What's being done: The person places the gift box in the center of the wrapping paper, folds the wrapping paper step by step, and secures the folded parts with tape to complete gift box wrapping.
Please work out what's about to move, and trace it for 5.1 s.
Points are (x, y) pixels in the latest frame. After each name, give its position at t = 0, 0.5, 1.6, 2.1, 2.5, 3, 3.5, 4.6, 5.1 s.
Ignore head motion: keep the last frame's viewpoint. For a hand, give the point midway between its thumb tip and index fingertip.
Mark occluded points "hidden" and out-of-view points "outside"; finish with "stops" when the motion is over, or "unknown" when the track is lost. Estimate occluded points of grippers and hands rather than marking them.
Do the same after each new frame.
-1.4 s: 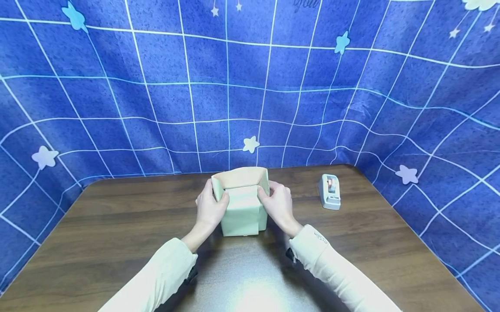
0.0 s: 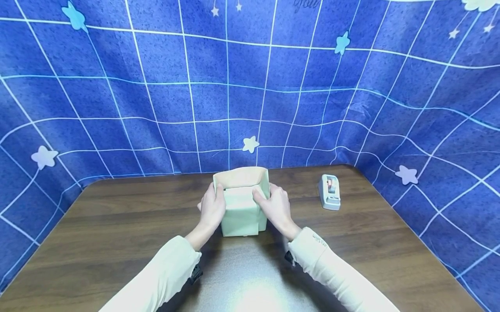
right hand: (251, 191) (252, 191) (252, 189) (255, 185) (257, 183) (252, 186) (248, 191) (246, 188) (252, 189)

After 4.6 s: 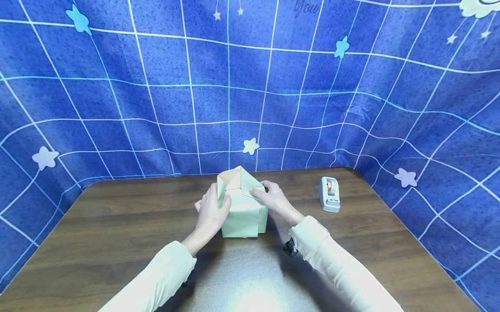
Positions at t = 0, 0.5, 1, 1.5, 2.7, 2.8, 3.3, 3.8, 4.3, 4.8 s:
left hand: (221, 190) (218, 190) (219, 186) (209, 182) (230, 193) (231, 193) (233, 192) (233, 190) (223, 188) (227, 189)

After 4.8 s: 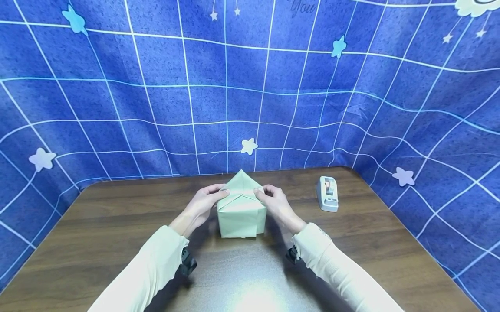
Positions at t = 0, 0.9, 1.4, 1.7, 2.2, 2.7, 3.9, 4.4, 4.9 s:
left hand: (225, 189) (226, 189) (223, 188) (223, 188) (224, 188) (225, 190) (229, 195) (227, 191) (232, 199)

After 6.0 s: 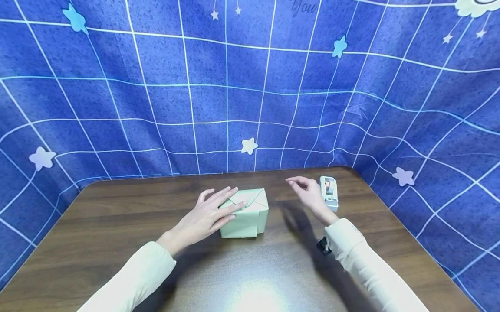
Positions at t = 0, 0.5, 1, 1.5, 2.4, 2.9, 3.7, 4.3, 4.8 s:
right hand: (283, 181) (316, 183) (329, 192) (327, 198) (325, 199) (325, 199) (327, 198) (328, 199) (329, 202)

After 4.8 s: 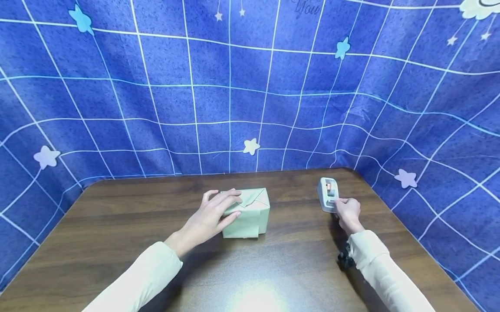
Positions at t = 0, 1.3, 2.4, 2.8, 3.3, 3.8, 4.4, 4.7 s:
piece of clear tape: (333, 202) (333, 204) (330, 198) (314, 195) (291, 197) (276, 199) (260, 203) (251, 206)
right hand: (331, 203) (331, 208) (328, 197) (311, 193) (287, 193) (274, 197) (258, 204) (248, 208)

